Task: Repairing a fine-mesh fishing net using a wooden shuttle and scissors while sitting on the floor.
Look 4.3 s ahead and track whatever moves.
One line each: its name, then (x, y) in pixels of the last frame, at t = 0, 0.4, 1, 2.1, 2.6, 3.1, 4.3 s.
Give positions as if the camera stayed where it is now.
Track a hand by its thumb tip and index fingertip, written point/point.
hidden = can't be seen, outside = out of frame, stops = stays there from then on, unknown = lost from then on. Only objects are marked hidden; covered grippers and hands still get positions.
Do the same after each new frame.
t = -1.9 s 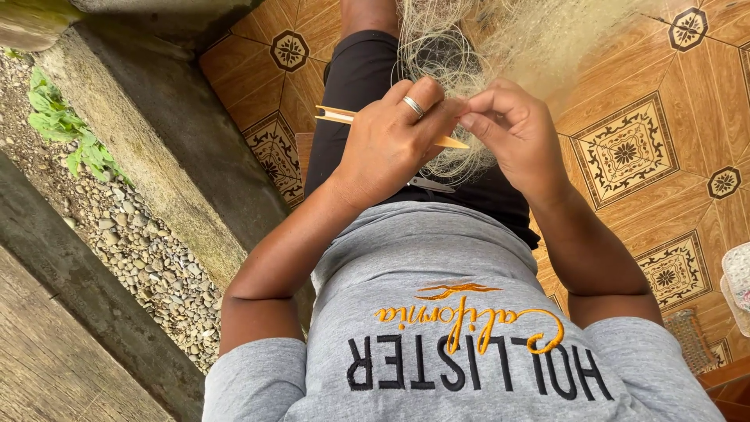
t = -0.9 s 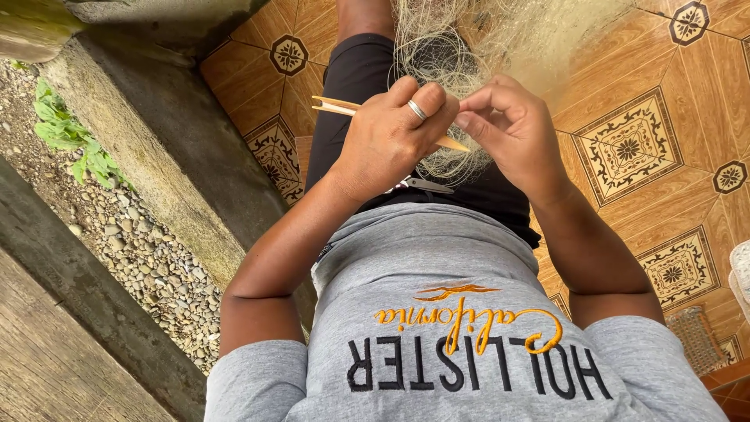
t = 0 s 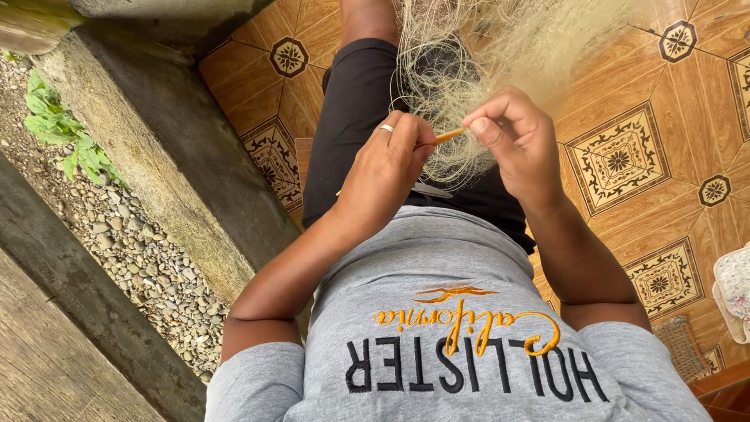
wooden netting shuttle: (401, 161) (403, 162) (418, 159) (436, 152) (539, 196) (460, 218) (438, 184)
pale fine-mesh fishing net: (492, 61) (492, 60) (501, 58) (517, 48) (506, 55) (501, 59) (507, 56)
left hand: (430, 147)/(426, 141) (434, 150)/(427, 143) (447, 155)/(437, 141) (494, 151)/(492, 139) (594, 283)/(598, 290) (516, 268)/(522, 278) (451, 159)/(448, 119)
right hand: (474, 118)/(465, 122) (477, 126)/(470, 131) (485, 141)/(478, 147) (482, 151)/(479, 150) (476, 150)/(483, 151) (507, 133)/(506, 135) (492, 137)/(488, 143)

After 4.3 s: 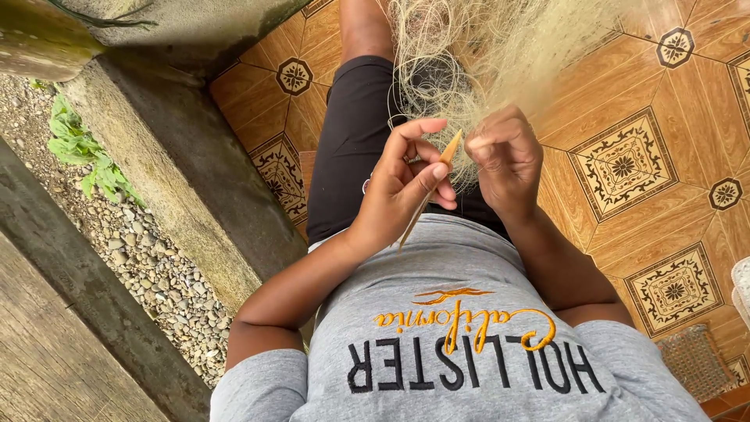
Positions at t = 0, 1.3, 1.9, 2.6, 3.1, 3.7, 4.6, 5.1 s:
wooden netting shuttle: (430, 188) (403, 214) (388, 201) (364, 182) (363, 151) (389, 178) (379, 174) (393, 174)
left hand: (441, 163)/(437, 126) (451, 220)/(442, 215) (444, 196)/(435, 159) (424, 170)/(396, 192) (425, 129)/(403, 153) (454, 173)/(431, 183) (451, 194)/(441, 110) (440, 157)/(448, 123)
right hand: (480, 142)/(477, 148) (477, 137)/(473, 143) (479, 146)/(473, 150) (479, 152)/(476, 158) (480, 160)/(478, 163) (474, 149)/(469, 151) (481, 145)/(472, 146) (474, 157)/(466, 159)

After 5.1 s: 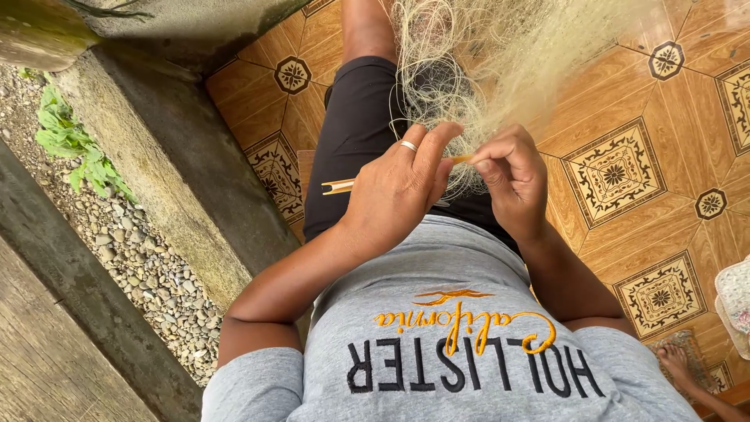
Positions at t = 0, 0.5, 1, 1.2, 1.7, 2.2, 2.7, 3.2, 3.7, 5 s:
wooden netting shuttle: (398, 173) (411, 177) (435, 177) (443, 167) (526, 233) (496, 250) (424, 192) (424, 224) (430, 235) (392, 183)
pale fine-mesh fishing net: (495, 68) (497, 68) (499, 65) (500, 62) (511, 45) (511, 38) (506, 20) (508, 43) (501, 50) (489, 33)
left hand: (446, 158)/(455, 124) (459, 168)/(461, 140) (486, 173)/(493, 156) (495, 179)/(504, 176) (559, 323)/(562, 328) (506, 301)/(517, 299) (438, 181)/(447, 171) (452, 214)/(463, 181) (458, 237)/(466, 235) (414, 177)/(413, 163)
right hand: (479, 159)/(471, 161) (478, 168)/(472, 171) (474, 172)/(474, 175) (481, 170)/(480, 174) (486, 154)/(489, 159) (498, 144)/(492, 150) (483, 156)/(480, 161) (482, 159)/(473, 162) (482, 161)/(472, 162) (463, 175)/(454, 178)

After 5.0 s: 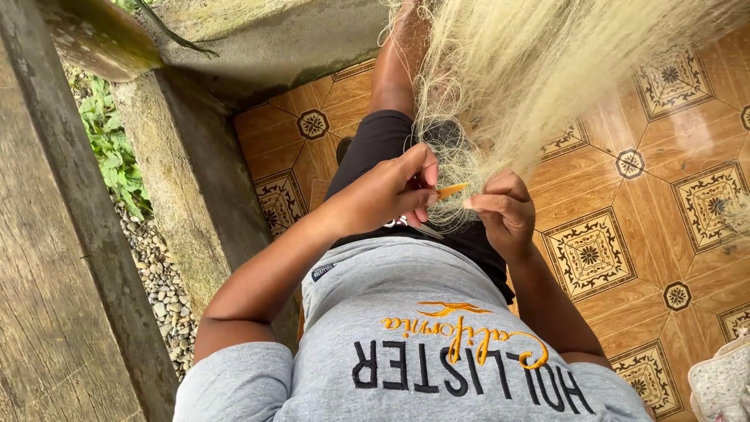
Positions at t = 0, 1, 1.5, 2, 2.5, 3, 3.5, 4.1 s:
wooden netting shuttle: (410, 198) (429, 186) (414, 239) (405, 219) (391, 209) (388, 176) (399, 195) (431, 171)
pale fine-mesh fishing net: (510, 84) (513, 93) (515, 103) (510, 109) stops
left hand: (430, 196)/(431, 183) (464, 173)/(475, 172) (444, 261)/(442, 252) (459, 218)/(472, 189) (444, 221)/(421, 215) (434, 180)/(414, 187) (446, 200)/(426, 209) (464, 168)/(474, 147)
right hand: (473, 202)/(464, 204) (476, 184)/(474, 183) (492, 180)/(487, 182) (489, 183)/(481, 186) (485, 187)/(479, 190) (482, 191)/(477, 194) (480, 185)/(474, 189) (492, 208)/(487, 207)

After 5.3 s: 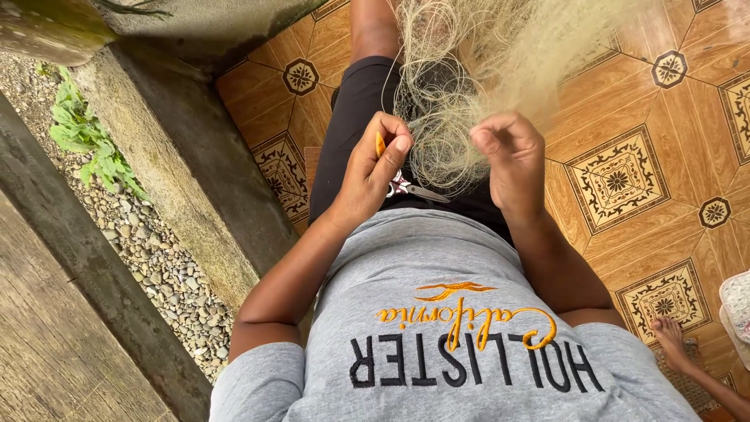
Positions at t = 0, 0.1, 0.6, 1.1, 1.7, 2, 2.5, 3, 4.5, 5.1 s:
wooden netting shuttle: (381, 152) (376, 153) (374, 156) (368, 126) (371, 121) (376, 126) (377, 118) (376, 118) (368, 139) (376, 130)
left hand: (402, 136)/(408, 143) (398, 134)/(403, 141) (423, 147)/(412, 145) (400, 96)/(406, 110) (400, 88)/(407, 103) (408, 94)/(414, 106) (400, 85)/(413, 103) (390, 83)/(403, 96) (392, 111)/(406, 118) (391, 99)/(405, 110)
right hand: (477, 132)/(478, 132) (492, 123)/(494, 125) (533, 106)/(528, 106) (511, 109)/(528, 84) (493, 123)/(482, 141) (485, 123)/(468, 113) (477, 134)/(472, 96) (482, 139)/(479, 124) (490, 115)/(474, 128) (488, 120)/(465, 118)

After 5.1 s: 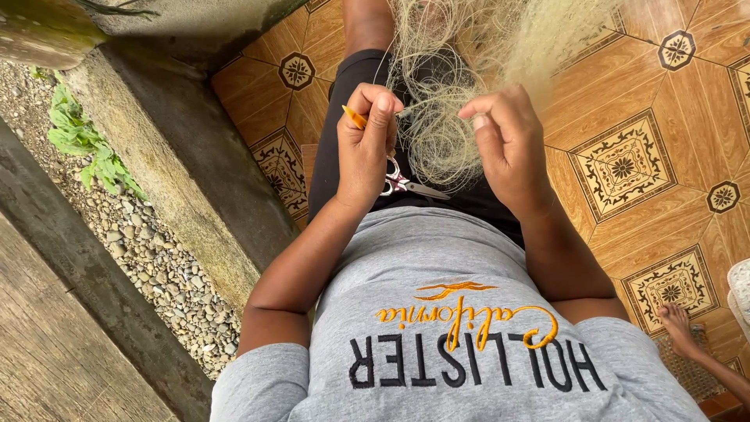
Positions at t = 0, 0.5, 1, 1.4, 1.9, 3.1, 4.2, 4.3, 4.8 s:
wooden netting shuttle: (368, 129) (372, 123) (376, 139) (375, 145) (374, 153) (376, 169) (374, 176) (372, 179) (382, 200)
left hand: (382, 98)/(397, 108) (394, 94)/(404, 107) (410, 113)/(413, 118) (404, 116)/(415, 119) (403, 123)/(414, 126) (409, 143)/(414, 143) (399, 163)/(410, 144) (398, 163)/(413, 136) (417, 204)/(400, 174)
right hand: (481, 116)/(458, 115) (463, 120)/(475, 80) (473, 110)/(489, 81) (460, 124)/(480, 94) (481, 125)/(462, 110) (471, 130)/(464, 120) (513, 107)/(504, 102) (525, 100)/(517, 91) (532, 106)/(526, 99)

